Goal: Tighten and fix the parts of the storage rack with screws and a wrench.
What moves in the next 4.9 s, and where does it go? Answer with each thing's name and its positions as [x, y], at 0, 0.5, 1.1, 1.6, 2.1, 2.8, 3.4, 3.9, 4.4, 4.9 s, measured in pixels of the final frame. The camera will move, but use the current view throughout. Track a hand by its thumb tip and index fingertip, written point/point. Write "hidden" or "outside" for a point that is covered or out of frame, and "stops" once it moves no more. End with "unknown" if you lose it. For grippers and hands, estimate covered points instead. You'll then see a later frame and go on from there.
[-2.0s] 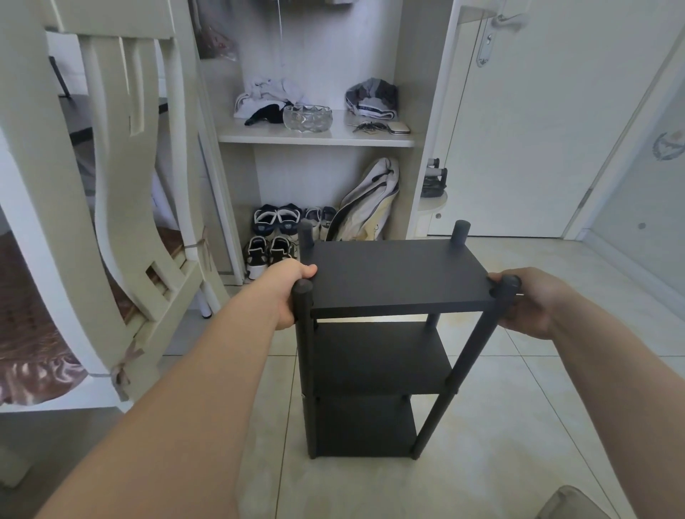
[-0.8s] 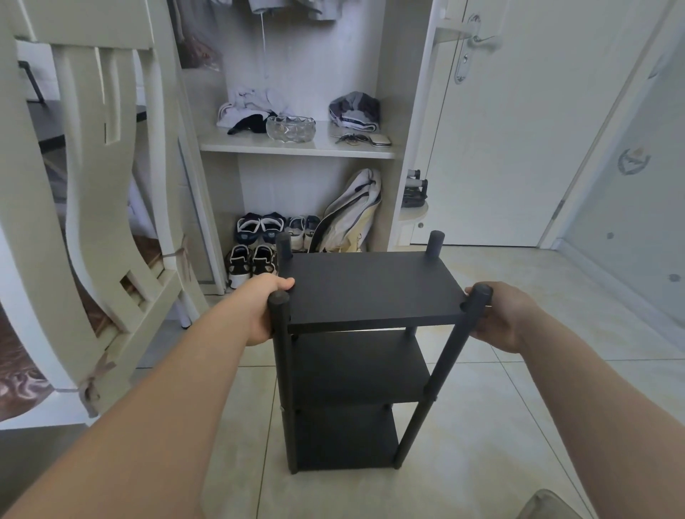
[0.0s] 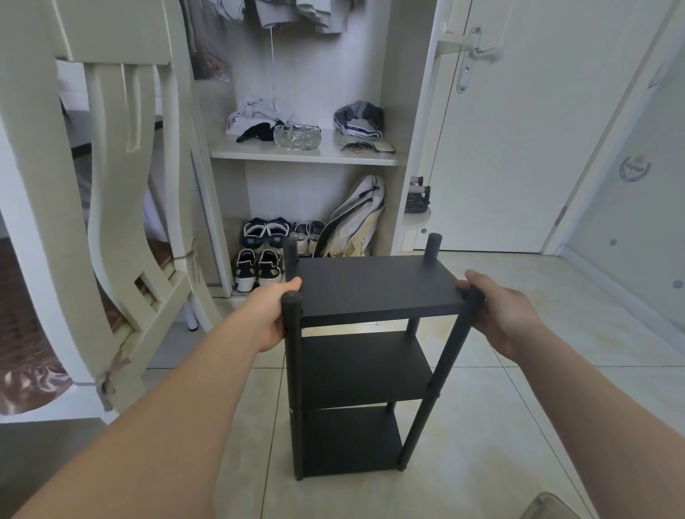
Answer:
black three-tier storage rack: [362, 366] [361, 366] [361, 368] [347, 341] [371, 330] [365, 348] [369, 355] [353, 367] [334, 369] [343, 377]
left hand: [302, 282]/[309, 292] [295, 269]/[306, 292] [307, 298]/[309, 317] [309, 261]/[308, 279] [420, 256]/[406, 266] [470, 372]/[445, 352] [437, 378]/[426, 365] [398, 374]/[385, 380] [391, 377]/[386, 371] [499, 483]/[489, 471]
right hand: [464, 274]/[455, 291] [464, 273]/[454, 291] [468, 269]/[449, 293] [460, 251]/[439, 279] [481, 337]/[484, 323] [488, 384]/[494, 366] [482, 377]/[486, 357] [453, 379]/[449, 365] [451, 401]/[446, 378] [559, 510]/[546, 503]

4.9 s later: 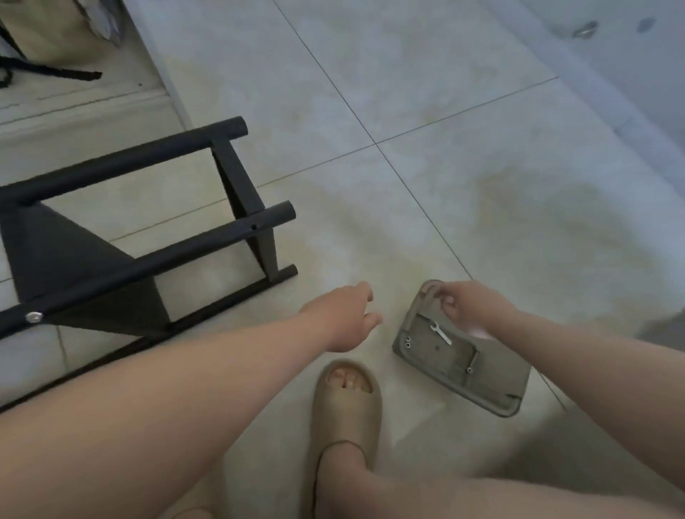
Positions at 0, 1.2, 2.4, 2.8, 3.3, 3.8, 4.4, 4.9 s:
black three-tier storage rack: [86, 273] [86, 273] [59, 238] [63, 235] [60, 240] stops
silver screw: hidden hidden [281, 218] [274, 227] [270, 233] [262, 239] [259, 240] [257, 241]
left hand: [380, 312]/[369, 296] [412, 338]/[403, 341] [230, 177]/[226, 216] [257, 205]/[255, 226] [260, 198]/[252, 223] [253, 203]/[260, 230] stops
right hand: [446, 301]/[432, 295] [419, 321]/[417, 314] [293, 227]/[291, 224] [288, 235]/[285, 232] [284, 247]/[282, 243] [271, 243]/[264, 243] [269, 235]/[262, 240] [263, 234]/[268, 235]

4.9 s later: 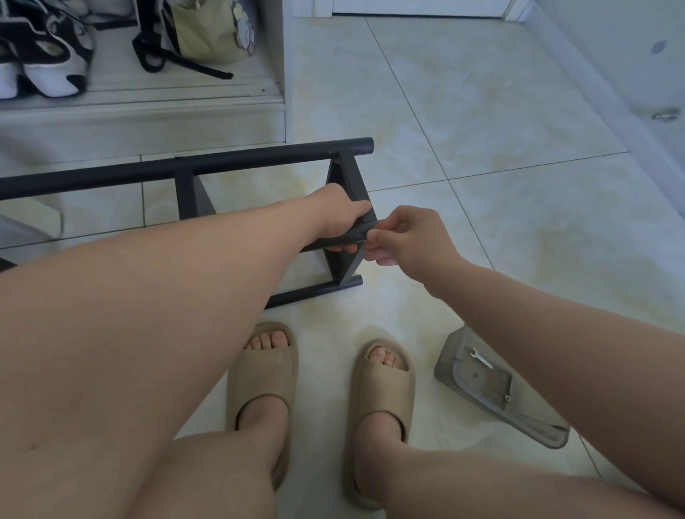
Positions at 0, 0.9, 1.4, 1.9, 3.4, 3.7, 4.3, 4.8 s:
black three-tier storage rack: [198, 207] [199, 207] [199, 206] [201, 207] [325, 245] stops
silver screw: [364, 242] hidden hidden hidden [377, 235] stops
left hand: [364, 206]/[360, 231] [363, 207]/[359, 230] [359, 212]/[362, 231] [362, 210]/[360, 226] [452, 354]/[435, 339] [459, 363]/[457, 367] [456, 367]/[450, 376] [430, 269]/[428, 291]
right hand: [374, 237]/[381, 239] [377, 230]/[381, 245] [377, 231]/[377, 250] [368, 234]/[392, 236] [487, 363]/[474, 351] [462, 370]/[455, 363] [468, 368]/[475, 364] [482, 289]/[490, 289]

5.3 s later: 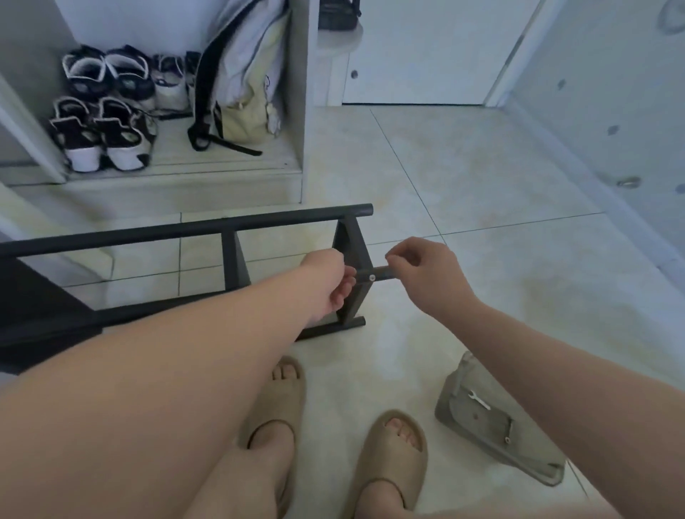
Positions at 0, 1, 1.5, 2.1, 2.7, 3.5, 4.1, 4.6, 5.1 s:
black three-tier storage rack: [236, 273] [242, 296] [242, 332] [236, 364] [237, 353] stops
silver screw: [372, 277] [381, 319] [383, 405] [378, 476] [378, 466] stops
left hand: [337, 265]/[354, 276] [377, 292]/[357, 306] [384, 358]/[360, 381] [355, 438]/[350, 442] [348, 408]/[357, 414] [369, 402]/[363, 407] [370, 436]/[360, 431] [366, 438]/[361, 453] [366, 436]/[364, 452]
right hand: [396, 258]/[388, 263] [382, 322]/[394, 314] [380, 404]/[398, 394] [373, 479]/[385, 345] stops

